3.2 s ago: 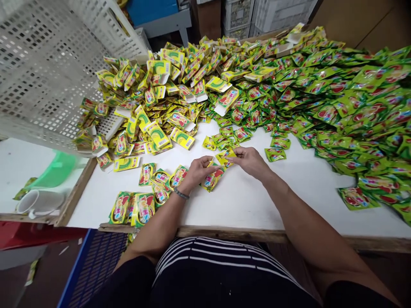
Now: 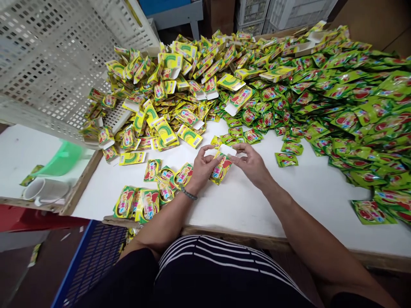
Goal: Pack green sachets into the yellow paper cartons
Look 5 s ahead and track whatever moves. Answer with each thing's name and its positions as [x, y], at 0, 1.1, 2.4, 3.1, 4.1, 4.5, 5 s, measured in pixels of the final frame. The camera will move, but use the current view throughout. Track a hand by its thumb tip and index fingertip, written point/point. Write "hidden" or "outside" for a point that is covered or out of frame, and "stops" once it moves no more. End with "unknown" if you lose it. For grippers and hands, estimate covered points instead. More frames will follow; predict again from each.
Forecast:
yellow paper carton: [220, 169] [221, 173] [160, 178] [156, 186] stops
yellow paper carton: [190, 136] [190, 136] [190, 136] [189, 138] [206, 163] [213, 178] [206, 171]
green sachet: hidden [233, 148] [233, 148] hidden [234, 160] [227, 165] [213, 161]
small yellow sachet: [217, 142] [217, 142] [217, 142] [217, 142] [217, 142] [217, 142] [222, 155]
left hand: [225, 157]/[216, 149] [227, 163]/[219, 155] [169, 185]/[169, 175] [174, 155]/[180, 138] [211, 166]/[206, 154] [219, 171]/[215, 167] [210, 165]/[204, 162]
right hand: [228, 158]/[227, 151] [229, 164]/[225, 162] [231, 163]/[228, 163] [218, 147]/[216, 141] [231, 156]/[231, 154] [225, 163]/[222, 161] [224, 156]/[223, 147]

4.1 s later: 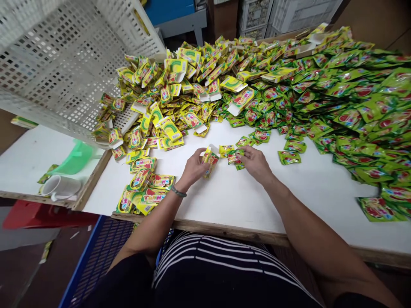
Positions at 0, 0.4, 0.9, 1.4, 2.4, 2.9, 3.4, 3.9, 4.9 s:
yellow paper carton: [209, 161] [217, 174] [208, 167] [209, 171] [215, 173] [209, 168] [213, 170] [211, 170] [165, 174]
green sachet: [236, 157] [230, 162] [216, 158] hidden hidden hidden hidden hidden hidden
left hand: [214, 163]/[209, 152] [222, 166]/[218, 164] [213, 162]/[208, 160] [217, 163]/[212, 159] [223, 170]/[221, 163] [214, 159]/[210, 151] [218, 161]/[209, 155] [214, 160]/[210, 155] [176, 140]/[181, 127]
right hand: [234, 154]/[234, 152] [228, 160]/[225, 159] [227, 154]/[226, 146] [223, 153]/[228, 157] [219, 158]/[214, 161] [217, 160]/[215, 161] [217, 160]/[216, 160] [221, 165]/[215, 162] [241, 165]/[238, 152]

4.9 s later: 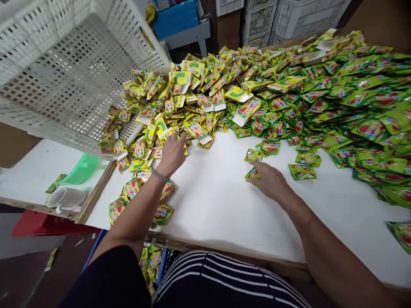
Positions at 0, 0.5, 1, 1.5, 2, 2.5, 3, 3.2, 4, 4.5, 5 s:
yellow paper carton: [197, 132] [215, 158] [226, 180] [222, 184] [224, 185] [223, 185] [217, 190] [216, 189] [221, 196] [221, 194] [219, 192]
green sachet: [253, 175] [253, 176] [244, 175] [233, 175] [231, 178] [230, 181] [225, 180] [223, 179] hidden hidden hidden
small yellow sachet: hidden hidden hidden hidden hidden [234, 171] [235, 170] [240, 174] [236, 186] [228, 182] hidden
small yellow sachet: [206, 142] [212, 143] [219, 163] stops
left hand: [181, 152]/[185, 139] [214, 168]/[213, 155] [228, 190]/[221, 172] [226, 195]/[218, 178] [226, 198]/[220, 178] [231, 197]/[222, 178] [224, 188]/[214, 183] [223, 185]/[215, 179] [228, 195]/[228, 184] [229, 191]/[226, 180] [224, 182]/[221, 174]

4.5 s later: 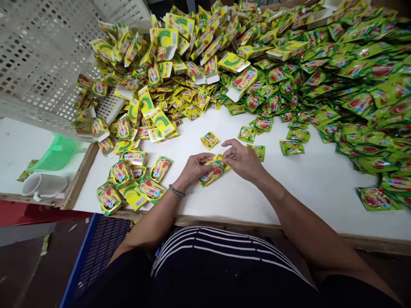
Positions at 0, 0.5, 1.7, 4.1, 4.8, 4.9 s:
yellow paper carton: [213, 172] [209, 171] [207, 170] [166, 179] stops
yellow paper carton: [162, 123] [162, 123] [162, 123] [162, 123] [190, 140] [194, 143]
small yellow sachet: [209, 140] [209, 140] [209, 140] [219, 142] [229, 148] [227, 150]
green sachet: [257, 152] [257, 152] [257, 152] [245, 151] [241, 146] [238, 148]
left hand: [221, 168]/[218, 158] [216, 159]/[213, 152] [210, 157]/[204, 151] [219, 141]/[213, 139] [185, 121]/[171, 117] [173, 116]/[150, 112]
right hand: [225, 159]/[223, 148] [222, 159]/[213, 147] [218, 157]/[212, 155] [237, 148]/[244, 149] [233, 145]/[238, 145] [231, 146]/[237, 146]

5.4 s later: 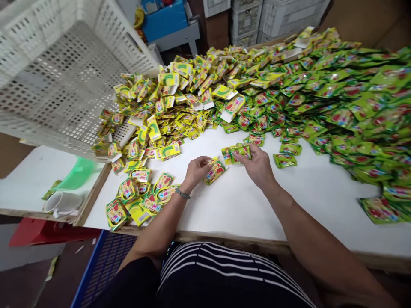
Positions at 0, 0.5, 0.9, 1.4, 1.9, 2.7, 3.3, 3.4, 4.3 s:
yellow paper carton: [214, 171] [218, 174] [217, 175] [214, 177] [215, 176] [213, 180] [205, 168] [205, 167] [215, 176]
green sachet: [241, 153] [235, 159] [229, 162] [225, 165] hidden hidden hidden hidden hidden
left hand: [214, 165]/[212, 161] [223, 170]/[219, 163] [224, 174]/[219, 165] [223, 173]/[219, 166] [223, 172]/[220, 164] [223, 179]/[222, 169] [208, 158]/[202, 151] [208, 158]/[203, 150] [222, 170]/[217, 160]
right hand: [233, 153]/[238, 152] [227, 159]/[231, 160] [226, 159]/[231, 161] [224, 162]/[221, 172] [225, 164]/[227, 168] [223, 175]/[220, 175] [220, 166]/[218, 158] [217, 166]/[216, 156] [221, 163]/[221, 163]

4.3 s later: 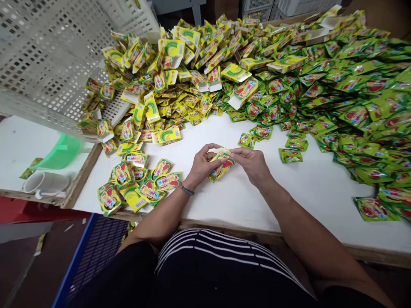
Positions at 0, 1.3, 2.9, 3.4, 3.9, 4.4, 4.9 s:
yellow paper carton: [220, 166] hidden [142, 170] stops
yellow paper carton: [168, 135] [166, 137] [227, 149] [225, 144] [224, 154] [227, 161] [227, 162]
green sachet: [247, 140] [243, 144] [244, 145] [250, 142] [256, 139] [245, 151] [239, 151]
left hand: [228, 160]/[222, 149] [167, 152]/[164, 139] [235, 146]/[228, 136] [232, 150]/[226, 130] [231, 153]/[225, 149] [232, 156]/[229, 155] [235, 165]/[232, 156]
right hand: [228, 153]/[225, 153] [240, 148]/[241, 139] [240, 144]/[246, 139] unknown

